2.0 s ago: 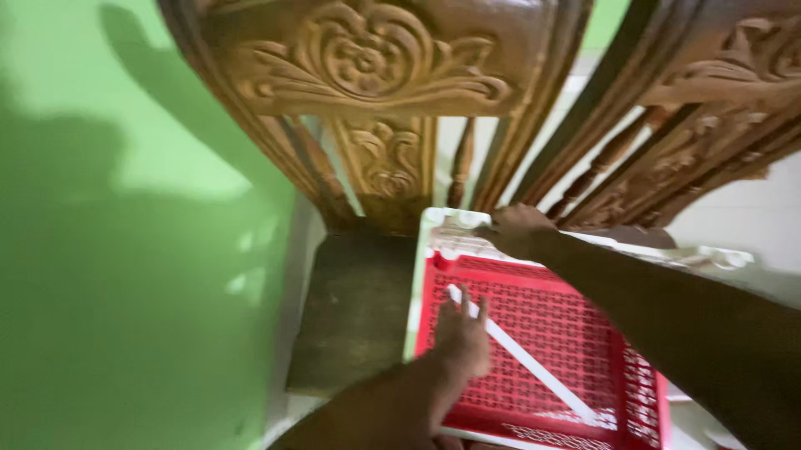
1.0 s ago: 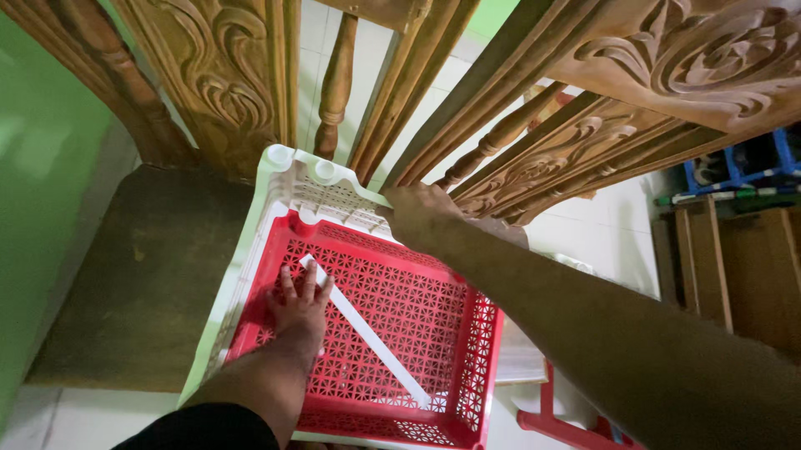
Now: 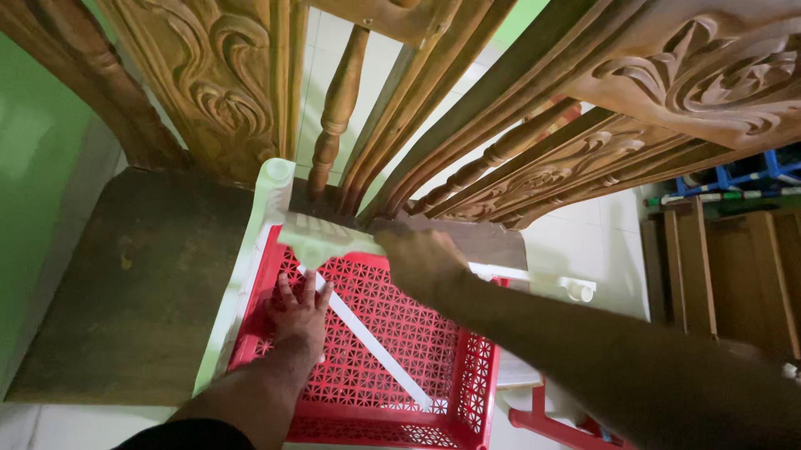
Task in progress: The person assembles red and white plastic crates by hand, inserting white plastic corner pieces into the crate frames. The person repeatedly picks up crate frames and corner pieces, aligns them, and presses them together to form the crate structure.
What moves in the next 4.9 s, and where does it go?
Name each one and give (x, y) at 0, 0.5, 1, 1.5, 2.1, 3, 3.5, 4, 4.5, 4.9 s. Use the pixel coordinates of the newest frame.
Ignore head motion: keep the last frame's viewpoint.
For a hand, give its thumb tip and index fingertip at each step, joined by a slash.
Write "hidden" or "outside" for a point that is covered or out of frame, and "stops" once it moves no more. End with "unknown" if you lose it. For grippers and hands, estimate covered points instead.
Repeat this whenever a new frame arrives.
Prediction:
white lattice plastic side panel: (419, 259) (404, 233) (409, 219) (437, 251) (431, 244) (468, 284) (517, 304) (474, 300) (459, 298) (468, 378)
red plastic crate tray: (373, 337) (376, 330) (378, 330) (380, 328) (375, 339) (381, 366) (367, 364) (361, 371) stops
left hand: (316, 361)/(331, 280) (318, 359)/(332, 278) (318, 353)/(333, 274) (327, 352)/(337, 274) (353, 325)/(331, 272) (502, 405)/(492, 346) (613, 360)/(626, 322) (555, 330)/(528, 301) (535, 297)/(512, 276) (533, 311)/(511, 301)
right hand: (399, 251)/(387, 240) (398, 224)/(397, 220) (395, 207)/(402, 207) (422, 250)/(405, 246) (437, 239)/(436, 215) (530, 417)/(525, 399) (527, 394)/(521, 386) (486, 367)/(480, 358) (483, 358)/(482, 347) (481, 352)/(483, 345)

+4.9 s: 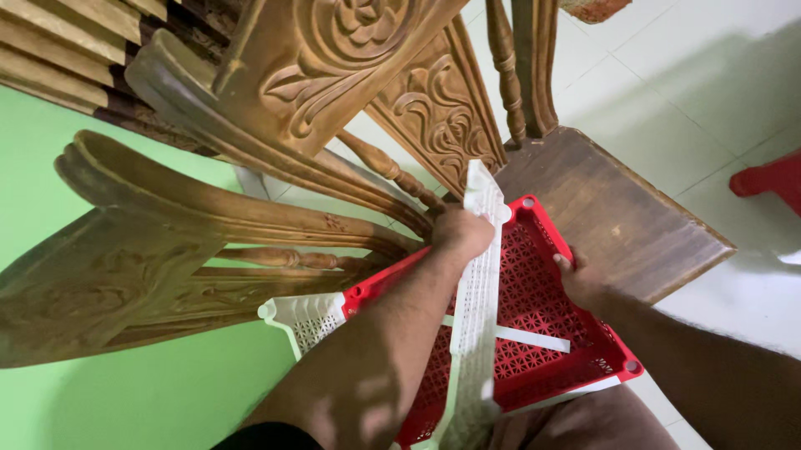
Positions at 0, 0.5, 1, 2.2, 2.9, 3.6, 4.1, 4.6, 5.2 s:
white lattice plastic side panel: (476, 306) (446, 285) (489, 300) (419, 292) (419, 201) (382, 241) (447, 302) (738, 444) outside
red plastic crate tray: (501, 323) (501, 320) (497, 319) (502, 316) (457, 309) stops
left hand: (493, 218)/(478, 222) (467, 235)/(467, 231) (496, 247)/(489, 238) (436, 229)/(432, 220) (409, 116)/(407, 88) (208, 291)/(90, 254) (268, 300)/(289, 274) (442, 364)/(466, 336) outside
right hand: (557, 256)/(570, 245) (560, 259)/(574, 246) (560, 257)/(572, 247) (539, 241)/(557, 232) (500, 184)/(489, 171) (503, 258)/(495, 221) (595, 337)/(591, 317) outside unknown

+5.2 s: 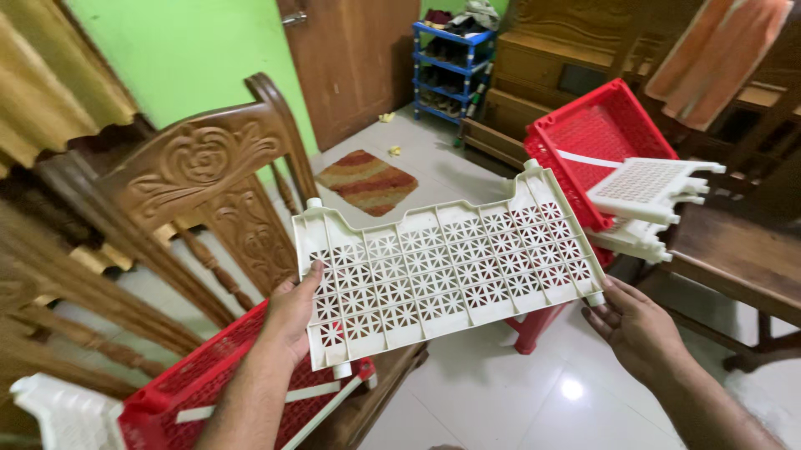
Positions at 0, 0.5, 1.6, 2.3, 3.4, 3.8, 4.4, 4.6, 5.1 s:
white lattice plastic side panel: (448, 270) (533, 225) (601, 142) (671, 140) (652, 176) (648, 187) (673, 166) (661, 162) (661, 162)
left hand: (318, 263)/(330, 267) (437, 186)/(445, 193) (522, 105)/(526, 111) (602, 138)/(598, 126) (617, 197)/(620, 198) (623, 206)/(624, 215) (627, 181)/(613, 193) (616, 164)/(599, 179) (558, 205)/(525, 229)
right hand: (611, 282)/(596, 276) (701, 252)/(685, 253) (723, 138)/(695, 156) (747, 115)/(726, 131) (716, 131)/(714, 130) (714, 150)/(724, 148) (699, 141)/(705, 134) (676, 141)/(678, 134) (616, 166)/(607, 160)

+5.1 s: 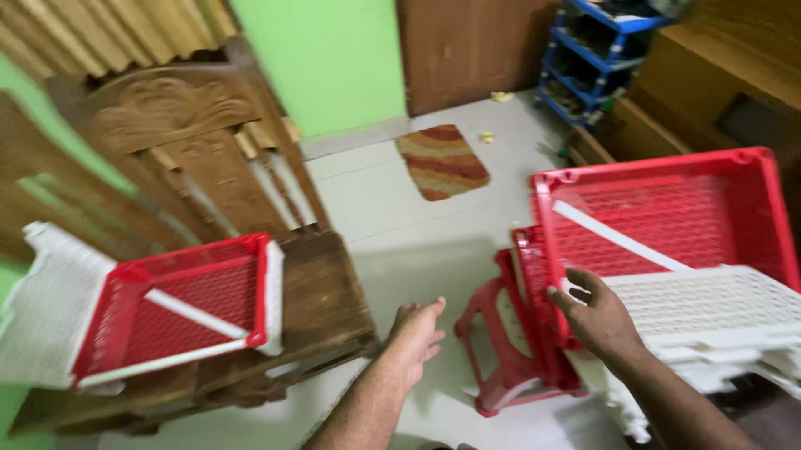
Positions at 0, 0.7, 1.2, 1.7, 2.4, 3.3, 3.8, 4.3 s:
red plastic crate tray: (182, 306) (182, 306) (182, 306) (182, 306) (179, 312) (207, 305) (226, 300) (214, 309)
white lattice plastic end panel: (53, 310) (53, 310) (53, 310) (53, 310) (44, 304) (50, 310) (66, 307) (30, 303)
left hand: (441, 302)/(416, 305) (111, 442)/(137, 436) outside outside outside outside outside/(4, 354) outside
right hand: (553, 293)/(569, 277) (238, 362)/(267, 335) (125, 339)/(155, 318) (62, 296)/(95, 281) outside (32, 360)/(48, 372) (90, 384)/(118, 358) (37, 387)/(59, 368)

